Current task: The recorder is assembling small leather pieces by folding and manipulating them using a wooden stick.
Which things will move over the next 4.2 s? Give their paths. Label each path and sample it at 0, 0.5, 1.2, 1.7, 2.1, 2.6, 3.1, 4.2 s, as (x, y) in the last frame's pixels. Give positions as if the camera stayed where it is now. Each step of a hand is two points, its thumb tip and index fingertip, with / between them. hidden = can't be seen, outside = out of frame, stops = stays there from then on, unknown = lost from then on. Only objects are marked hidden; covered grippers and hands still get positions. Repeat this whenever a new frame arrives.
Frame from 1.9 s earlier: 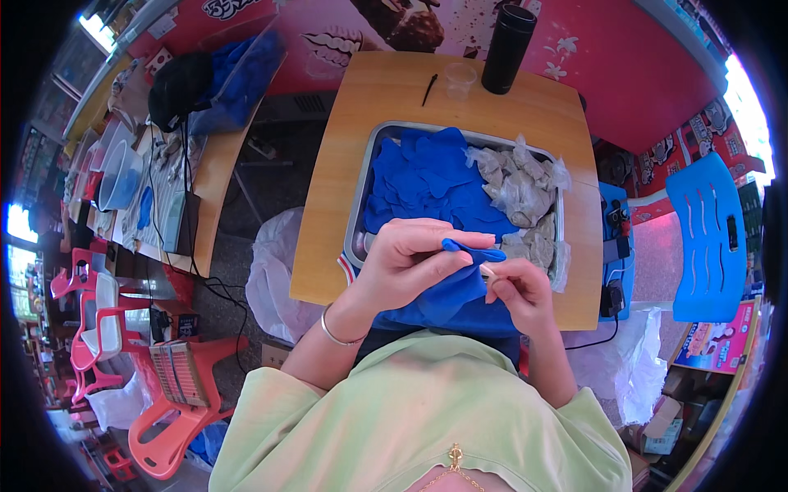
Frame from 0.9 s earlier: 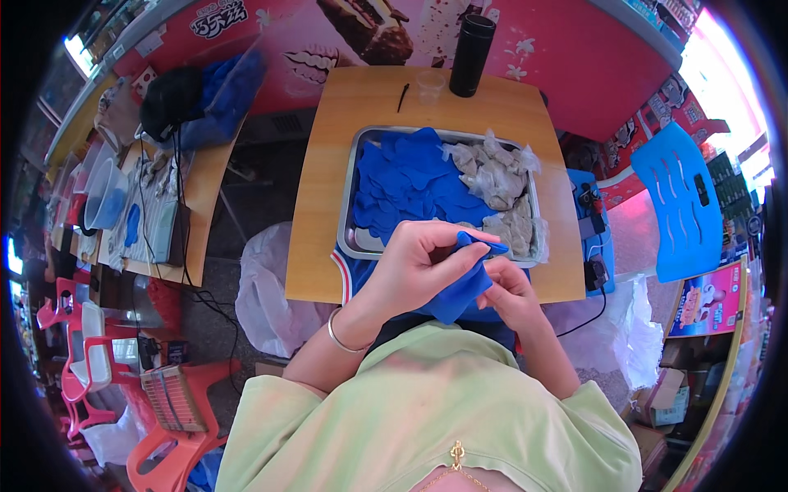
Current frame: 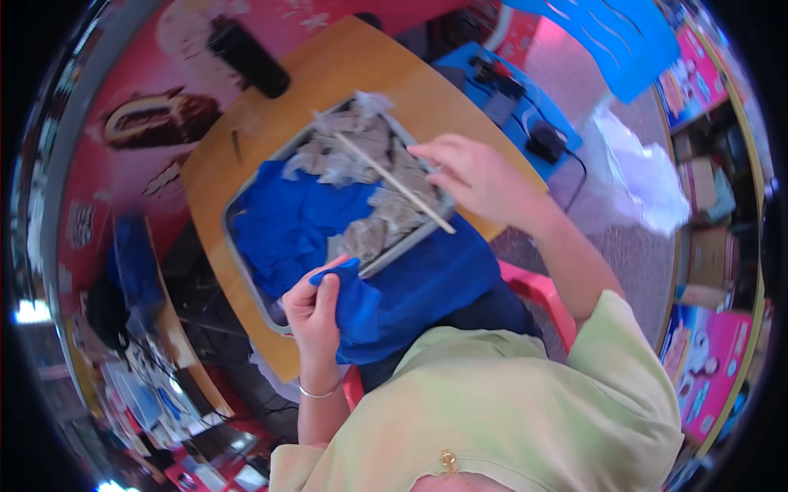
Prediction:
blue leather piece: (353, 301) (384, 315) (393, 305) (387, 305) (385, 315) (373, 315) (344, 335) (342, 336)
left hand: (333, 271)/(341, 258) (372, 285)/(376, 288) (386, 275)/(391, 287) (381, 269)/(386, 282) (378, 274)/(381, 293) (363, 279)/(366, 286) (336, 304)/(322, 303) (329, 303)/(320, 308)
right hand: (445, 168)/(429, 146) (522, 250)/(521, 252) (511, 269)/(507, 269) (508, 271)/(508, 267) (502, 273)/(504, 269) (476, 236)/(473, 223) (446, 199)/(443, 189) (438, 208)/(434, 206)

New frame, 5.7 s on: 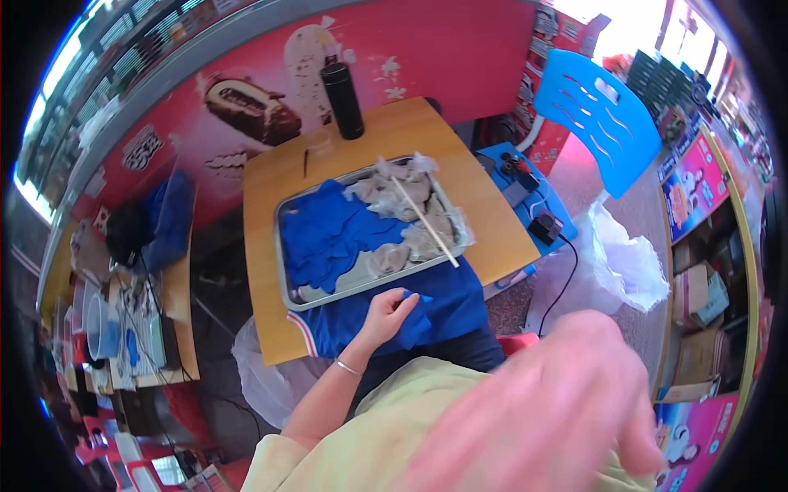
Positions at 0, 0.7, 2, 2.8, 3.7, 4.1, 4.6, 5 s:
blue leather piece: (415, 320) (414, 312) hidden (350, 249) stops
small plastic bag of beige filling: hidden hidden (374, 186) (367, 190) (380, 222) (387, 221) (393, 245) (388, 255)
left hand: (420, 295)/(416, 305) (413, 284)/(421, 294) (365, 198)/(360, 183) (349, 230)/(373, 222) (354, 223)/(372, 211) (366, 232)/(386, 215) (377, 230)/(392, 222) (378, 242)/(385, 238)
right hand: (596, 423)/(504, 379) (476, 447)/(293, 456) (380, 156)/(371, 157) (374, 187)/(391, 187) (378, 184)/(381, 193) (371, 180)/(378, 180) (397, 202)/(400, 180) (397, 279)/(381, 227)

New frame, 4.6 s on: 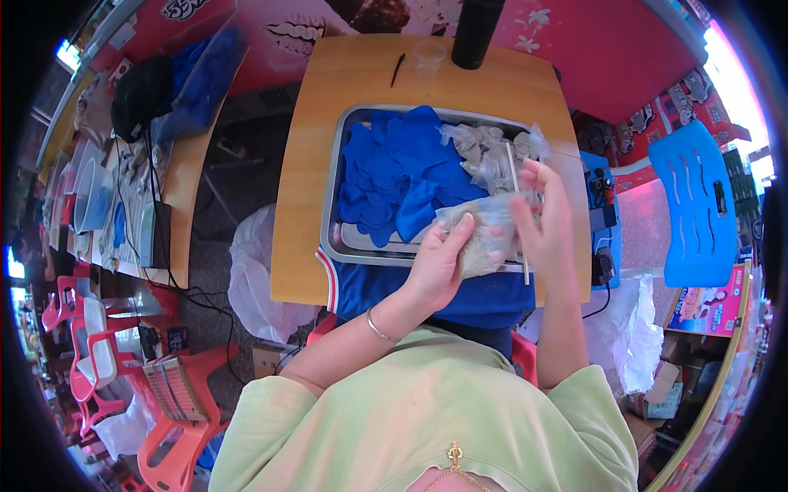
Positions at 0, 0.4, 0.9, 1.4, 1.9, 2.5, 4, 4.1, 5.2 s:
blue leather piece: (417, 207) (417, 207) (426, 202) (431, 220) (460, 225) (450, 192) (472, 201) (474, 202) (465, 208)
small plastic bag of beige filling: (480, 237) (469, 245) (496, 227) (468, 247) (466, 248) (483, 235) (483, 231) (481, 230) (476, 232)
left hand: (471, 212)/(488, 207) (465, 226)/(472, 222) (430, 218)/(421, 208) (434, 214)/(439, 208) (448, 222)/(451, 217) (463, 231)/(452, 214) (466, 233)/(462, 218) (469, 236)/(464, 217) (462, 227)/(455, 226)
right hand: (512, 197)/(526, 170) (465, 275)/(476, 209) (502, 242)/(506, 205) (491, 258)/(473, 226) (488, 250)/(469, 229) (484, 237)/(475, 206) (489, 232)/(485, 213) (488, 229)/(485, 212) (471, 230)/(491, 221)

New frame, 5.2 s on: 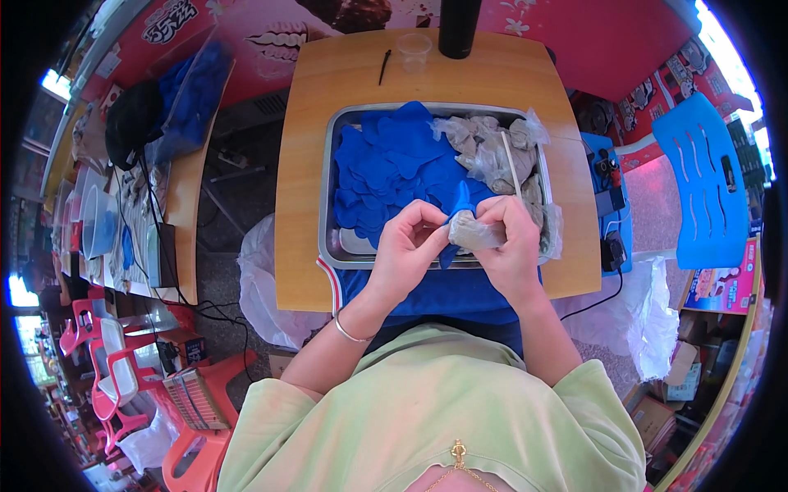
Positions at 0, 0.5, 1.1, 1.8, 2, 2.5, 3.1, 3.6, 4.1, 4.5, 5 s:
small plastic bag of beige filling: (473, 231) (480, 229) (474, 247) (481, 242) (475, 241) (470, 244) (470, 237) (473, 231) (476, 228) stops
left hand: (458, 227)/(451, 226) (463, 240)/(455, 236) (457, 232)/(455, 228) (452, 240)/(452, 231) (445, 238)/(445, 230) (445, 238)/(441, 228) (462, 242)/(451, 228) (469, 232)/(453, 215) (450, 227)/(449, 215) stops
right hand: (468, 228)/(487, 219) (476, 225)/(491, 214) (482, 236)/(474, 233) (474, 237)/(482, 215) (468, 233)/(481, 216) (470, 231)/(481, 217) (472, 227)/(481, 216) (477, 223)/(482, 207) (464, 235)/(477, 214) (465, 218)/(484, 216) (463, 225)/(474, 200)

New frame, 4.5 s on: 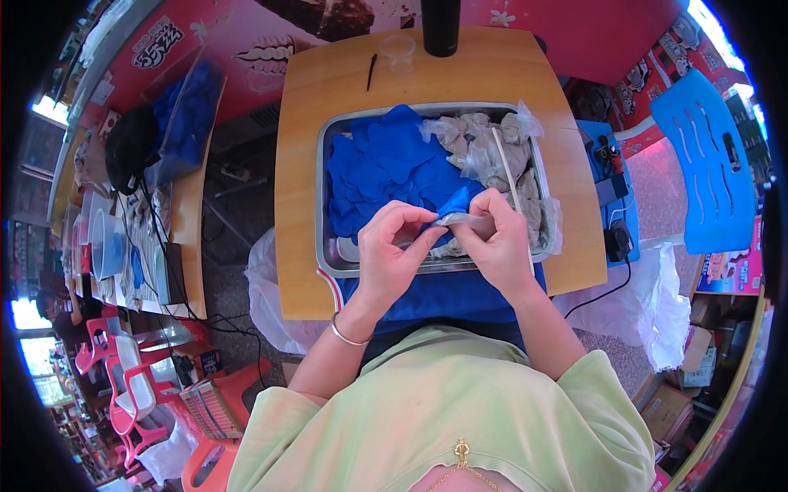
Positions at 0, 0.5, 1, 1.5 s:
blue leather piece: (454, 204) (451, 204) (450, 209) (441, 226)
left hand: (444, 227)/(436, 217) (441, 226)/(434, 221) (459, 240)/(453, 234) (445, 223)/(430, 201)
right hand: (457, 220)/(476, 217) (455, 228)/(463, 202) (455, 212)/(470, 186) (472, 222)/(471, 205)

